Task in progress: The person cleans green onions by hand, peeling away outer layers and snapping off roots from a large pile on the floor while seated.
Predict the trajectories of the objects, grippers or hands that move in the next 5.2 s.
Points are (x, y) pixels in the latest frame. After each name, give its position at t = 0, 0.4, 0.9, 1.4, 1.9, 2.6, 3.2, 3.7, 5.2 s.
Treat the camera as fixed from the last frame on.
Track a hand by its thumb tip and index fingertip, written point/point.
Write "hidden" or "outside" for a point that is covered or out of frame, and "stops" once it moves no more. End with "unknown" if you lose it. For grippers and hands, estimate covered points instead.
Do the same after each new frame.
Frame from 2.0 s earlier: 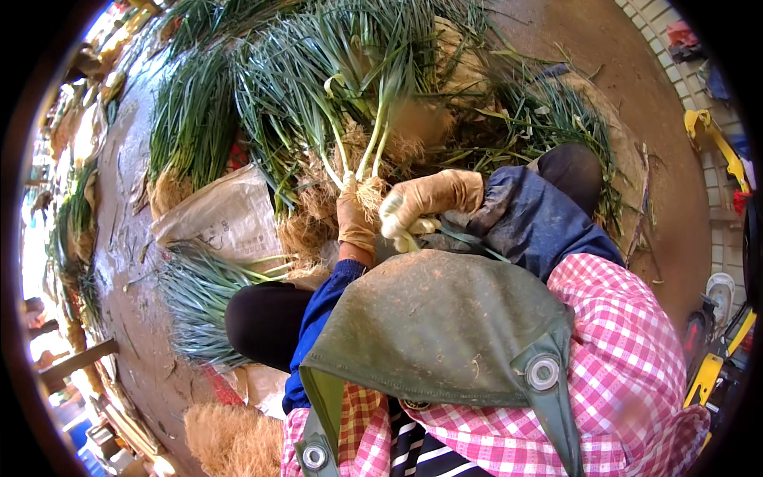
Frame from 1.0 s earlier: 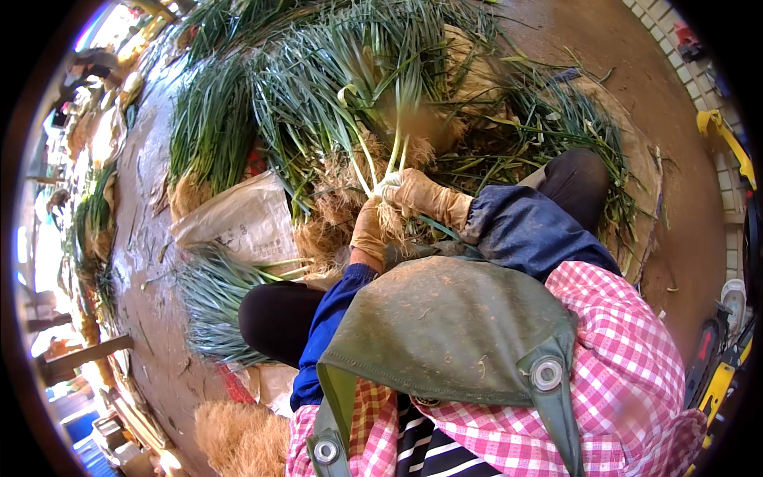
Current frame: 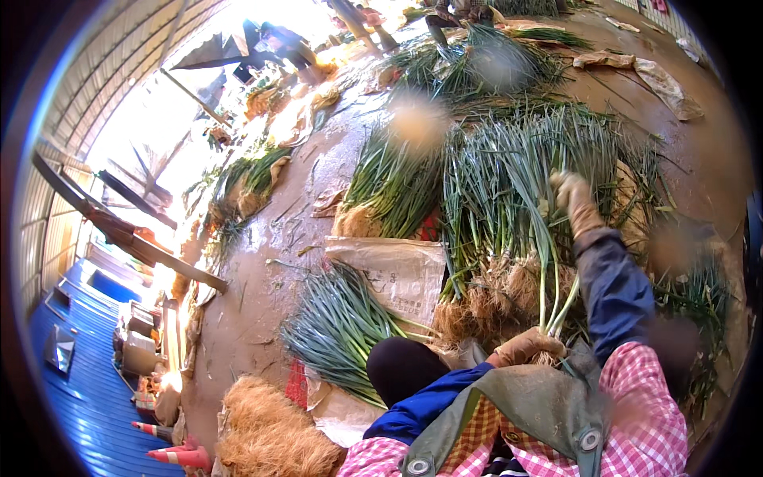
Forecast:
bunch of green onions: (553, 274) (475, 178) (488, 203) (520, 244) (514, 244) (517, 249) (512, 250) (518, 229) (511, 255)
left hand: (569, 347)/(565, 347) (358, 199)/(338, 224) (511, 256)/(516, 252) (530, 281)/(536, 277) (536, 280)/(540, 277) (538, 290)/(538, 288) (532, 275)/(540, 280) (559, 282)/(553, 280) (533, 291)/(530, 283)
right hand: (572, 172)/(567, 175) (662, 197)/(656, 197) (560, 264)/(571, 250) (542, 284)/(541, 278) (579, 265)/(585, 265) (533, 249)/(538, 245) (557, 255)/(556, 263) (552, 258)/(544, 263) (531, 294)/(529, 292)

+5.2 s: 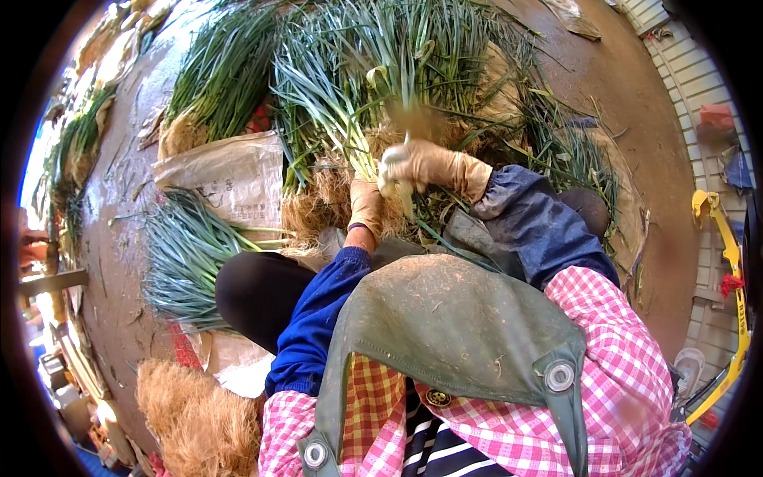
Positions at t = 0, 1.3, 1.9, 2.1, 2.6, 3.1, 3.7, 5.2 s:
bunch of green onions: (354, 137) (357, 133) (370, 136) (392, 133) (367, 135) stops
left hand: (387, 173)/(382, 165) (396, 179)/(397, 173) (406, 177)/(417, 174) (424, 182)/(435, 179) (405, 180)/(409, 181) (397, 167)/(400, 164) (399, 172)/(399, 168) (404, 175)/(402, 166)
right hand: (386, 176)/(382, 175) (600, 74)/(583, 64) (483, 88)/(469, 85) (513, 41)/(493, 30) (431, 116)/(444, 108) (405, 122)/(401, 124) (445, 109)/(428, 102) (408, 155)/(413, 144)

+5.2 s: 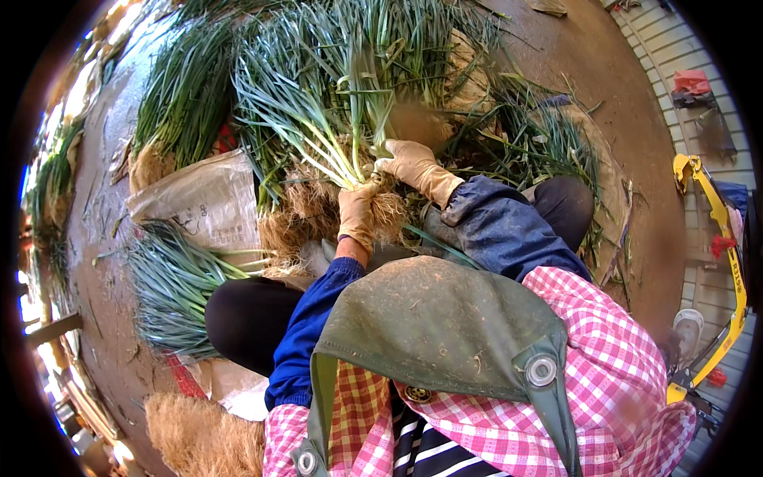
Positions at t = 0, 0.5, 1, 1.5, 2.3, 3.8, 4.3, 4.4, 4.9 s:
bunch of green onions: (334, 143) (337, 145) (343, 146) (339, 148) (344, 142) (338, 143) (328, 129) (328, 138) (339, 147)
left hand: (374, 182)/(371, 173) (376, 183)/(368, 169) (375, 184)/(368, 173) (372, 183)/(366, 173) (368, 186)/(368, 180) (378, 179)/(378, 175) (370, 168)/(379, 158) (374, 177)/(378, 164) (380, 182)/(384, 177)
right hand: (375, 162)/(379, 149) (377, 153)/(371, 142) (367, 177)/(370, 169) (391, 139)/(391, 131) (391, 136)/(392, 139) (442, 129)/(446, 132) (432, 124)/(438, 124) (415, 122)/(419, 123) (355, 130)/(355, 138)

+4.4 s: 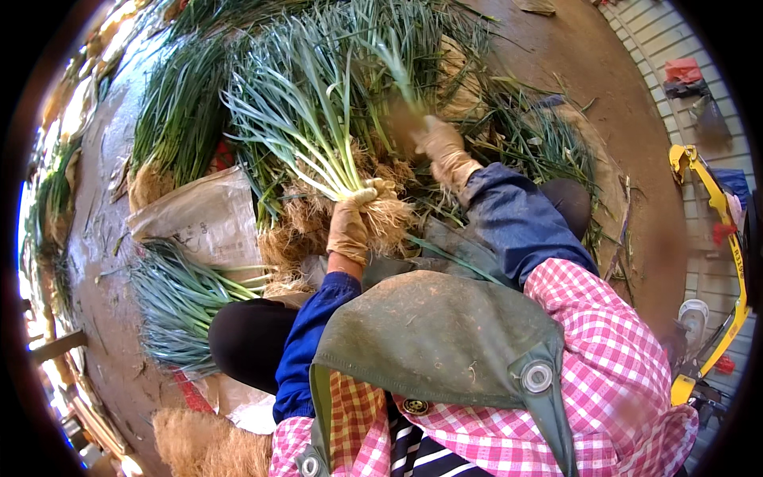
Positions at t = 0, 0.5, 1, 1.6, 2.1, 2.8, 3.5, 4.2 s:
bunch of green onions: (327, 153) (338, 161) (342, 151) (324, 152) (337, 151) (330, 158) (347, 173) (347, 153)
left hand: (374, 191)/(377, 177) (380, 195)/(384, 189) (370, 188)/(377, 182) (360, 183)/(365, 177) (359, 181)/(366, 180) (366, 187)/(370, 184) (396, 208)/(398, 206) (354, 196)/(351, 205)
right hand: (412, 133)/(417, 133) (353, 144)/(353, 151) (379, 142)/(374, 140) (370, 167)/(366, 159) (383, 158)/(383, 169) (388, 215)/(381, 215) (359, 163)/(338, 178) (335, 163)/(317, 168)

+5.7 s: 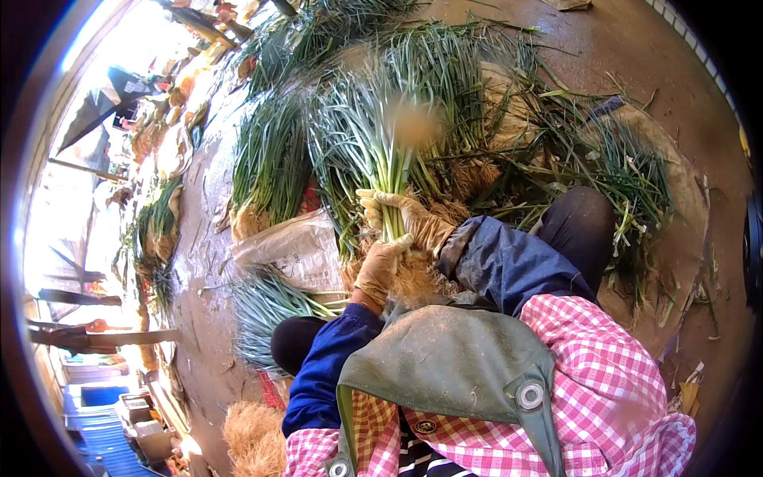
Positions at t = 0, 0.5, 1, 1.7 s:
bunch of green onions: (386, 173) (382, 214) (235, 163) (310, 342)
left hand: (408, 236)/(410, 240) (329, 286)/(315, 284) (118, 261)/(112, 249) (323, 361)/(324, 361)
right hand: (379, 193)/(360, 193) (426, 131)/(412, 130) (475, 150)/(467, 148) (495, 162)/(484, 166)

